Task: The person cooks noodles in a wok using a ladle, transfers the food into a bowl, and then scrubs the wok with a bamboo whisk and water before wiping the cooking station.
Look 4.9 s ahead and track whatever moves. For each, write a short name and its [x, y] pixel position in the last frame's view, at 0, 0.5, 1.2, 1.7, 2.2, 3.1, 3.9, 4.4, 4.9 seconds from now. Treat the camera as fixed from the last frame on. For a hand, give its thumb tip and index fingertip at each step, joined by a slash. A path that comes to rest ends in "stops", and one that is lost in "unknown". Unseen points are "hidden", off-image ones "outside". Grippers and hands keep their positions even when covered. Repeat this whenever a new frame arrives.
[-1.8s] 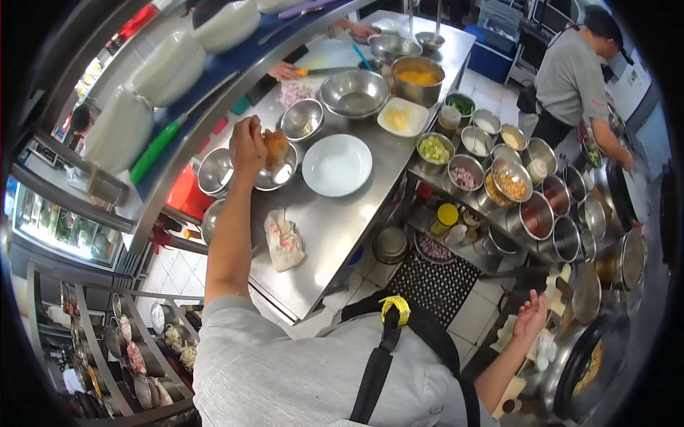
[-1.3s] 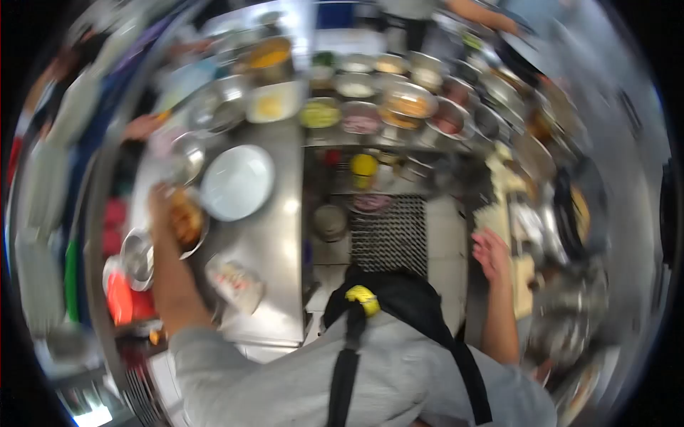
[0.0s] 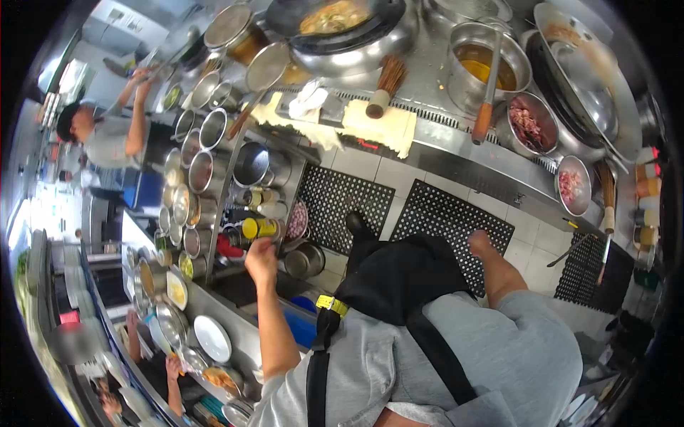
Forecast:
black wok: [329, 13] [329, 13] [329, 13] [329, 13] [329, 13] [329, 13] [322, 9] [314, 14] [326, 26]
long metal ladle: [493, 80] [493, 80] [493, 80] [493, 80] [439, 20] [349, 7] [320, 28] [310, 29] [307, 9]
white cloth: [308, 99] [308, 99] [308, 99] [316, 97] [259, 82] [311, 45] [306, 44] [300, 54] [310, 88]
yellow towel: [297, 126] [297, 126] [304, 141] [240, 105] stops
stir-fried noodles: [335, 17] [335, 17] [335, 17] [335, 17] [335, 17] [335, 17] [301, 12] [286, 15] outside
left hand: [269, 249]/[266, 241] [305, 141]/[301, 134] [292, 147]/[295, 138] [308, 115]/[306, 87] [254, 91]/[269, 76] [299, 28]/[314, 34] [302, 33]/[308, 33] [298, 43]/[302, 43] [311, 71]/[315, 69]
right hand: [469, 241]/[468, 241] [418, 211]/[421, 213] [397, 213]/[397, 214] [445, 80]/[458, 62] [415, 79]/[445, 57] [344, 31]/[359, 16] [353, 59]/[341, 33] [342, 58]/[333, 29] [334, 42]/[325, 18]

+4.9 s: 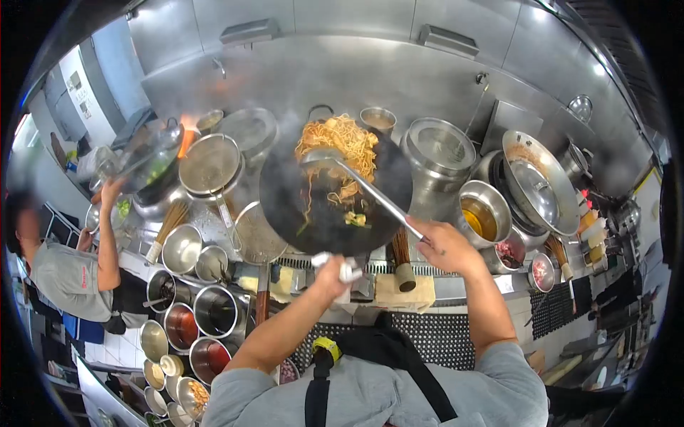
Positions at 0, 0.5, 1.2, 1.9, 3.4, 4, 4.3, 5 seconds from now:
black wok: [336, 190] [334, 173] [332, 164] [334, 164] [336, 164] [330, 161] [328, 160] [330, 173]
long metal ladle: [376, 195] [390, 217] [396, 182] [389, 201] [404, 201] [373, 173] [355, 162] [410, 210]
white cloth: [340, 268] [336, 233] [338, 216] [336, 215] [328, 221] [338, 221] [340, 219] [334, 232]
stir-fried noodles: [338, 149] [338, 179] [329, 171] [337, 179] [338, 171] [327, 170] [324, 171] [329, 177]
left hand: [342, 251]/[345, 248] [335, 225]/[340, 226] [337, 205]/[341, 206] [335, 206]/[338, 206] [334, 207]/[337, 208] [338, 208]/[342, 210] [339, 207]/[342, 209] [336, 216]/[339, 217]
right hand: [419, 245]/[408, 216] [441, 261]/[426, 234] [418, 227]/[418, 204] [435, 251]/[424, 227] [410, 242]/[413, 218] [369, 199]/[378, 181] [362, 190]/[367, 174] [465, 252]/[454, 224]

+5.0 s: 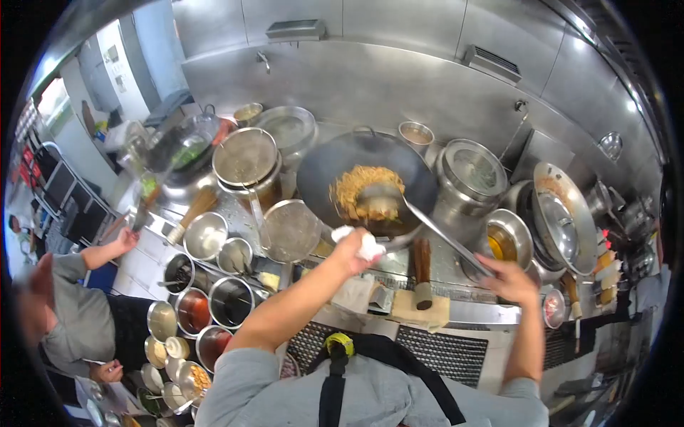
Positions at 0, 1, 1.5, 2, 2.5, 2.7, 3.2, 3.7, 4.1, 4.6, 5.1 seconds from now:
black wok: [367, 185] [373, 183] [370, 178] [368, 172] [368, 172] [368, 172] [368, 172] [368, 172] [368, 172] [367, 171] [368, 182]
long metal ladle: [440, 233] [424, 227] [401, 227] [410, 223] [407, 226] [407, 227] [407, 227] [407, 226] [415, 212] [385, 188] [433, 237]
white cloth: [362, 242] [365, 238] [365, 229] [356, 276] [350, 286] [350, 287] [349, 288] [350, 288] [363, 233] [367, 228] [367, 237]
left hand: [368, 228]/[370, 229] [367, 230]/[372, 232] [367, 218]/[370, 220] [350, 263]/[365, 269] [351, 278]/[358, 281] [352, 278]/[358, 281] [352, 278]/[358, 282] [351, 276]/[358, 281] [355, 215]/[370, 224] [371, 218]/[372, 219] [371, 224]/[374, 225]
right hand: [486, 280]/[480, 252] [465, 264]/[458, 241] [409, 286]/[417, 266] [407, 285]/[420, 260] [400, 285]/[412, 265] [402, 285]/[414, 265] [402, 286]/[414, 265] [403, 285]/[416, 264] [407, 254]/[418, 234] [395, 223]/[400, 202] [474, 291]/[471, 261]

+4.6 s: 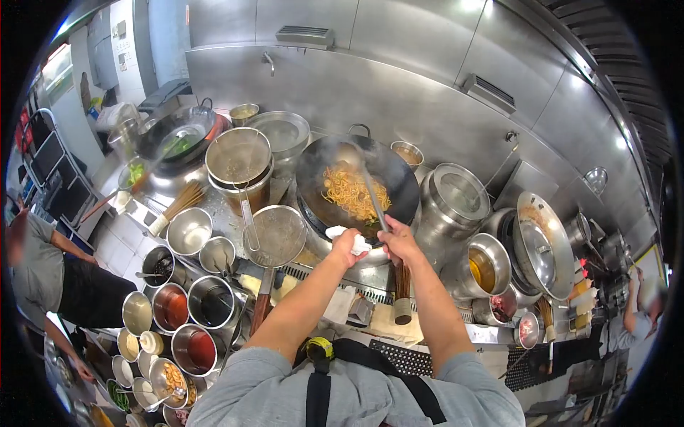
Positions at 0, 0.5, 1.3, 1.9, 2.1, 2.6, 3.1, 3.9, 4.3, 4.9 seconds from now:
black wok: [358, 185] [358, 196] [361, 205] [361, 203] [359, 209] [359, 187] [359, 190] [359, 190] [358, 204] [369, 201]
long metal ladle: [375, 203] [420, 254] [401, 223] [403, 234] [428, 262] [416, 213] [403, 221] [378, 226] [416, 266] [419, 235]
white cloth: [353, 240] [353, 249] [348, 281] [352, 272] [352, 278] [358, 241] [356, 242] [355, 240] [357, 257] [353, 250]
stir-fried noodles: [355, 192] [364, 204] [369, 187] [366, 193] [364, 187] [358, 190] [355, 202] [353, 203] [366, 201] [384, 211]
left hand: [359, 231]/[359, 232] [358, 237]/[361, 238] [352, 269]/[355, 267] [355, 264]/[357, 263] [354, 266]/[359, 262] [361, 231]/[364, 233] [361, 231]/[363, 233] [359, 231]/[361, 232] [363, 239]/[366, 242] [356, 244]/[361, 246]
right hand: [383, 238]/[388, 218] [456, 308]/[454, 279] [434, 276]/[430, 251] [442, 286]/[439, 261] [475, 314]/[469, 288] [413, 246]/[421, 231] [425, 257]/[424, 236] [411, 269]/[407, 246] [466, 316]/[459, 290] [445, 272]/[437, 254]

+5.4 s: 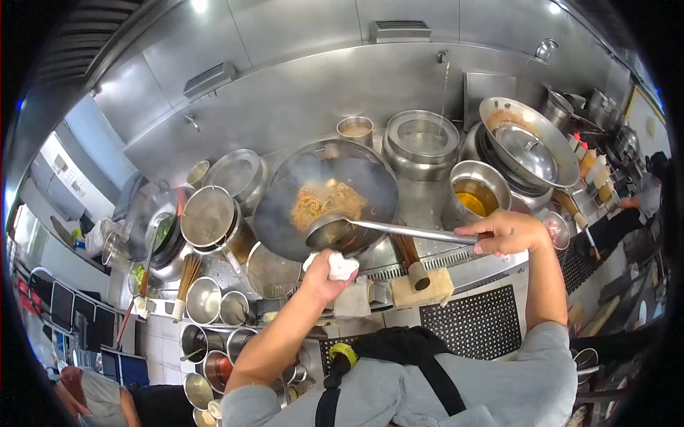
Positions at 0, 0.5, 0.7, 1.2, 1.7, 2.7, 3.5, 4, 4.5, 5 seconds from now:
black wok: [325, 208] [326, 202] [327, 203] [319, 187] [321, 186] [308, 190] [310, 189] [310, 202] [318, 202] [323, 195]
long metal ladle: [406, 231] [373, 214] [359, 204] [366, 238] [370, 242] [344, 186] [337, 190] [389, 227] [371, 218] [369, 230]
white cloth: [337, 265] [337, 255] [346, 277] [332, 237] [331, 239] [334, 236] [332, 236] [337, 250] [333, 260] [327, 248]
stir-fried noodles: [327, 204] [326, 184] [325, 179] [320, 188] [322, 188] [324, 187] [323, 190] [320, 201] [318, 181] [328, 204]
left hand: [332, 245]/[337, 245] [336, 246]/[341, 244] [344, 263]/[346, 261] [331, 228]/[333, 228] [330, 228]/[334, 229] [334, 226]/[338, 226] [332, 227]/[335, 227] [332, 234]/[336, 232] [333, 249]/[335, 246] [326, 237]/[329, 237]
right hand: [470, 249]/[451, 232] [428, 232]/[408, 215] [410, 237]/[397, 217] [392, 291]/[393, 269] [397, 290]/[397, 268] [351, 215]/[359, 193] [354, 217]/[356, 196] [450, 257]/[434, 231] [425, 239]/[403, 218] [391, 285]/[392, 262]

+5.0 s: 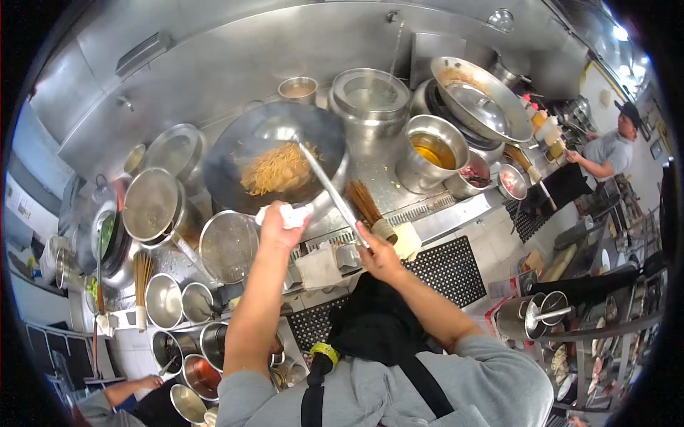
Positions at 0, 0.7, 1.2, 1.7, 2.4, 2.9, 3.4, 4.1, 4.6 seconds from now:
black wok: [276, 158] [275, 151] [270, 153] [262, 155] [266, 159] [277, 184] [276, 171] [269, 170] [274, 182]
long metal ladle: [331, 190] [463, 185] [446, 138] [335, 154] [331, 156] [332, 170] [316, 157] [325, 165] [333, 167]
white cloth: [286, 216] [283, 210] [283, 209] [284, 206] [286, 210] [313, 263] [298, 230] [292, 229] [310, 264]
stir-fried noodles: [278, 169] [275, 159] [275, 159] [275, 159] [278, 169] [263, 137] [268, 149] [262, 156] [261, 136]
left hand: [284, 204]/[287, 204] [279, 196]/[283, 197] [282, 195]/[285, 196] [282, 195]/[284, 195] [287, 201]/[288, 199] [309, 240]/[311, 236] [298, 226]/[298, 224] [294, 219]/[295, 218] [313, 242]/[315, 237]
right hand: [362, 247]/[362, 222] [464, 213]/[466, 196] [460, 182]/[458, 158] [349, 188]/[348, 160] [388, 194]/[372, 170] [393, 180]/[369, 164] [376, 178]/[355, 158] [392, 182]/[370, 163] [392, 177]/[371, 160]

